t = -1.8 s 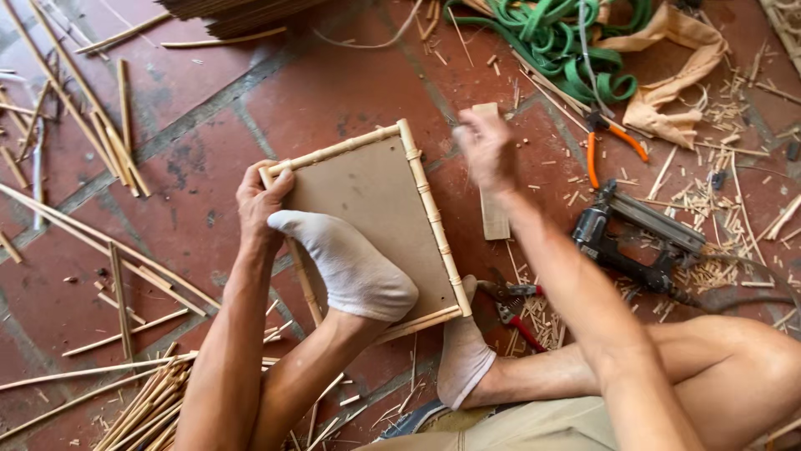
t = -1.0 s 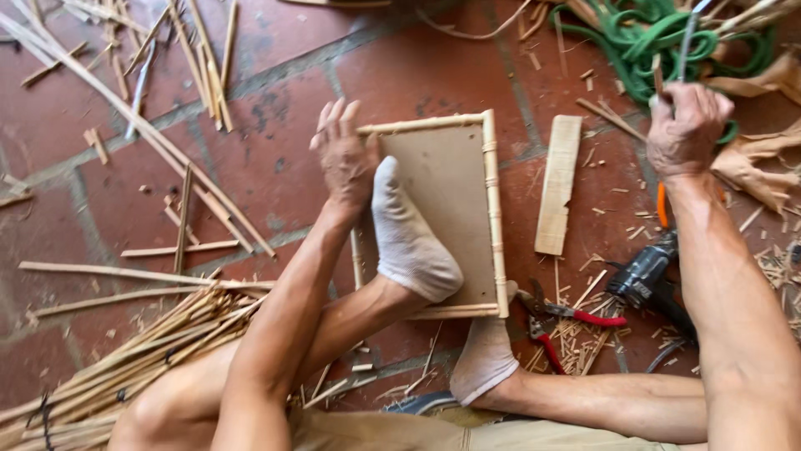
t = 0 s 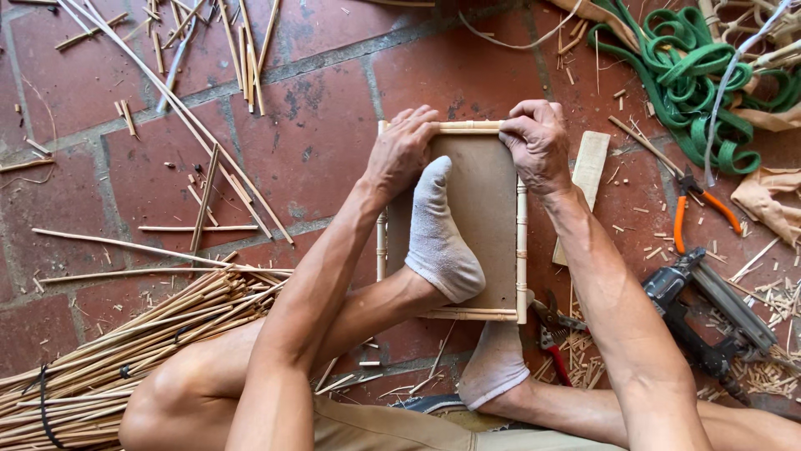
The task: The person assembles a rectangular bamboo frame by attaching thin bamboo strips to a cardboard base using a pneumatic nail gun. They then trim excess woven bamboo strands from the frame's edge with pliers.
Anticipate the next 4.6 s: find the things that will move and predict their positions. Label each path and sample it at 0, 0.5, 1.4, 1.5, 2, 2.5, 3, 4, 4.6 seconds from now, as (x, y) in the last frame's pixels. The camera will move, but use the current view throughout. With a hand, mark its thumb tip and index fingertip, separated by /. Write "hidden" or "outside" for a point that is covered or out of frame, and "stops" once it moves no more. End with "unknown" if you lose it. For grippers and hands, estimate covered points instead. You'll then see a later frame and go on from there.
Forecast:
pneumatic nail gun: (701, 313) (701, 313) (701, 315) (701, 312) (611, 238) (568, 206) (568, 205) (508, 195) (483, 184)
left hand: (429, 140)/(436, 123) (475, 135)/(484, 120) (470, 152)/(496, 130) (471, 150)/(496, 129) (474, 149)/(500, 127) (475, 148)/(501, 123) (476, 138)/(502, 126) (432, 109)/(442, 57) (403, 102)/(404, 105)
right hand: (500, 135)/(503, 128) (506, 125)/(509, 123) (670, 340)/(692, 306) (661, 326)/(685, 307) (583, 244)/(600, 218) (538, 202)/(548, 175) (540, 203)/(544, 174) (496, 192)/(488, 169) (477, 178)/(463, 156)

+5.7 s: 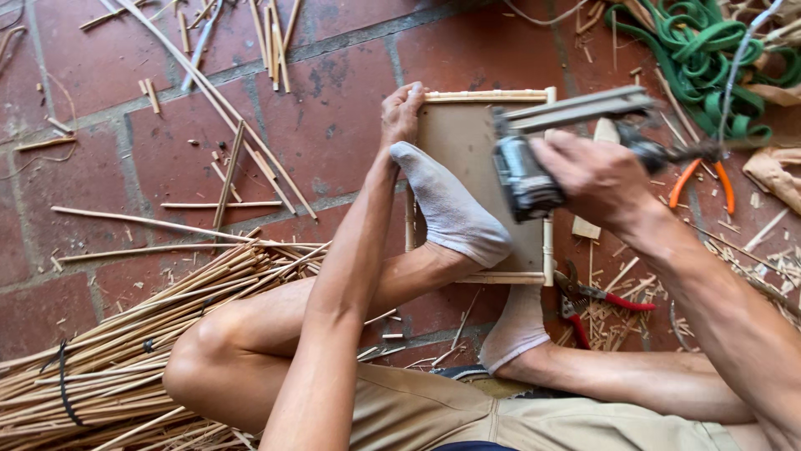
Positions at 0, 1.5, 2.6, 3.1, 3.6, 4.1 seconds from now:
rectangular bamboo frame with cardboard base: (482, 185) (525, 137) (487, 160) stops
pneumatic nail gun: (569, 157) (707, 264) stops
long thin bamboo strips: hidden (297, 284) (391, 207) (427, 222) (440, 212) (437, 215)
left hand: (422, 75)/(429, 81) (345, 440)/(352, 436) (442, 210)/(455, 187) (479, 219)/(496, 198) (399, 228)/(394, 215) (412, 227)/(402, 223)
right hand: (557, 161)/(541, 137) (544, 145)/(533, 152) (521, 244)/(521, 232) (562, 199)/(564, 186) (570, 186)/(571, 180) (577, 185)/(576, 179)

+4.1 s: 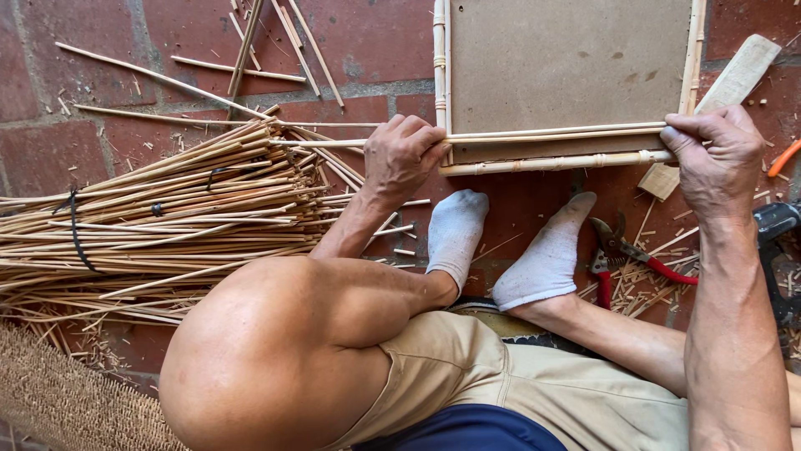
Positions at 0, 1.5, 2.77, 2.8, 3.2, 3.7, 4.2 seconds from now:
rectangular bamboo frame with cardboard base: (569, 69) (569, 69) (557, 79) (556, 78) (521, 115) (525, 117) (526, 110)
red-handled cutters: (619, 261) (534, 222) (651, 267) stops
long thin bamboo strips: (482, 137) (550, 170) (574, 177) (573, 177) (776, 199) (530, 35) (533, 23)
left hand: (450, 146)/(439, 138) (525, 170)/(514, 171) outside outside (510, 33)/(490, 12) (538, 104)/(532, 72) (547, 66)/(543, 15)
right hand: (667, 132)/(670, 125) (510, 249)/(532, 202) (597, 198)/(595, 187) (596, 202)/(593, 193) outside (585, 34)/(579, 25) (561, 32)/(550, 18)

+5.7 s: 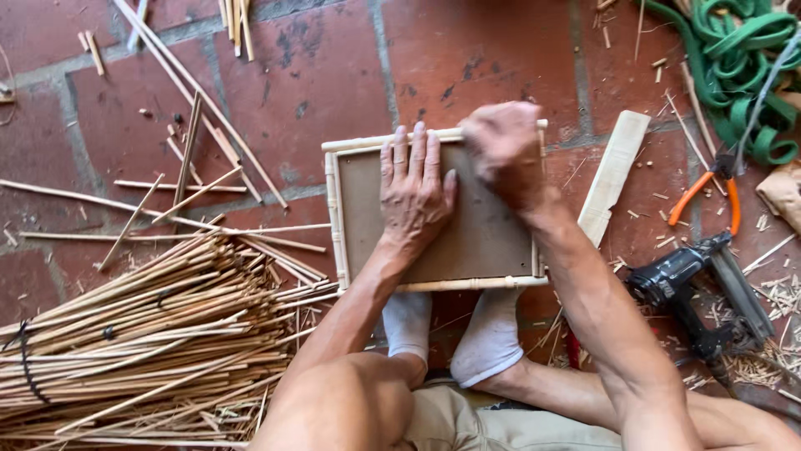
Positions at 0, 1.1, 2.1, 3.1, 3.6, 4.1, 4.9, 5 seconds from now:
flat wooden slat: (613, 178) (625, 178) (543, 209) (673, 200) (612, 247) stops
long thin bamboo strips: (436, 142) (440, 174) (447, 224) (446, 226) (452, 199) (442, 146) (435, 148) (435, 149)
left hand: (452, 173)/(432, 132) (461, 184)/(445, 162) (472, 206)/(469, 190) (488, 231)/(472, 201) (480, 214)/(480, 197) (482, 187)/(469, 163) (478, 189)/(469, 138) (481, 189)/(472, 138)
right hand: (510, 107)/(508, 103) (584, 219)/(612, 199) (583, 267)/(594, 237) (626, 270)/(658, 245) (518, 208)/(516, 198) (516, 152)/(518, 146) (532, 137)/(533, 123) (529, 138)/(528, 126)

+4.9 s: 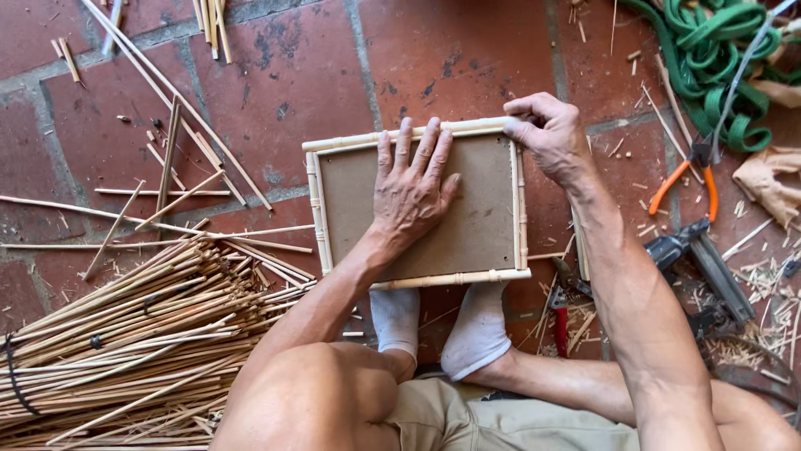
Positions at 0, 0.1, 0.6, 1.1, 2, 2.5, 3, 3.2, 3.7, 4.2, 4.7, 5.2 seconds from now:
pneumatic nail gun: (688, 276) (688, 276) (688, 276) (679, 278) (561, 207) (563, 200) (561, 202) (544, 196) (521, 203) (500, 198) (458, 196) (461, 209)
left hand: (457, 179)/(445, 129) (460, 179)/(448, 129) (474, 189)/(460, 132) unknown
right hand: (507, 126)/(507, 113) (504, 127)/(503, 115) (498, 126)/(498, 118) (646, 324)/(685, 277) (537, 211)/(552, 186) (545, 209)/(557, 186) (540, 212)/(553, 195) (526, 204)/(536, 185) (511, 208)/(518, 198) (495, 204)/(497, 192) (462, 201)/(466, 198) (460, 221)/(458, 202)

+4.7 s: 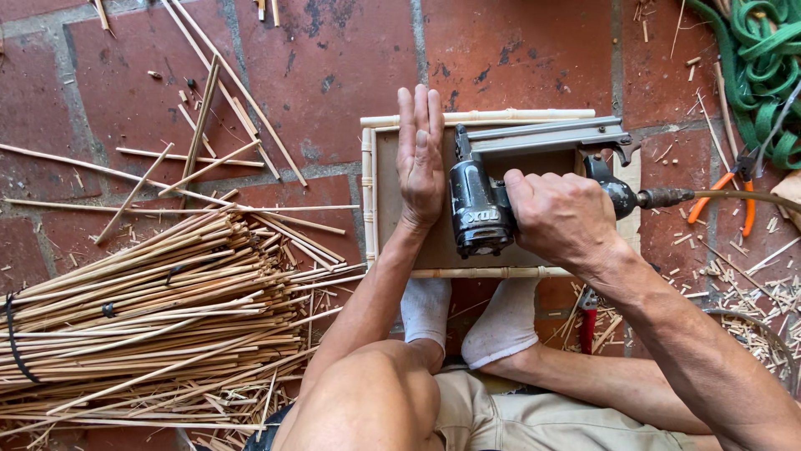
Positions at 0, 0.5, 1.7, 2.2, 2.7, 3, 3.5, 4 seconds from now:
pneumatic nail gun: (528, 188) (519, 203) (436, 187) (520, 254) (657, 293) (647, 292) (669, 298) (669, 298)
left hand: (416, 132)/(402, 89) (381, 132)/(365, 110) (376, 116)/(374, 105) (373, 123)/(369, 113) (479, 147)/(460, 127) (471, 148)/(461, 124) (479, 155)/(459, 128) (475, 152)/(467, 109)
right hand: (519, 195)/(525, 192) (513, 215)/(514, 195) (447, 199)/(446, 176) (516, 266)/(508, 225) (642, 295)/(643, 267) (614, 291)/(628, 257) (470, 267)/(450, 286) (455, 269)/(437, 286)

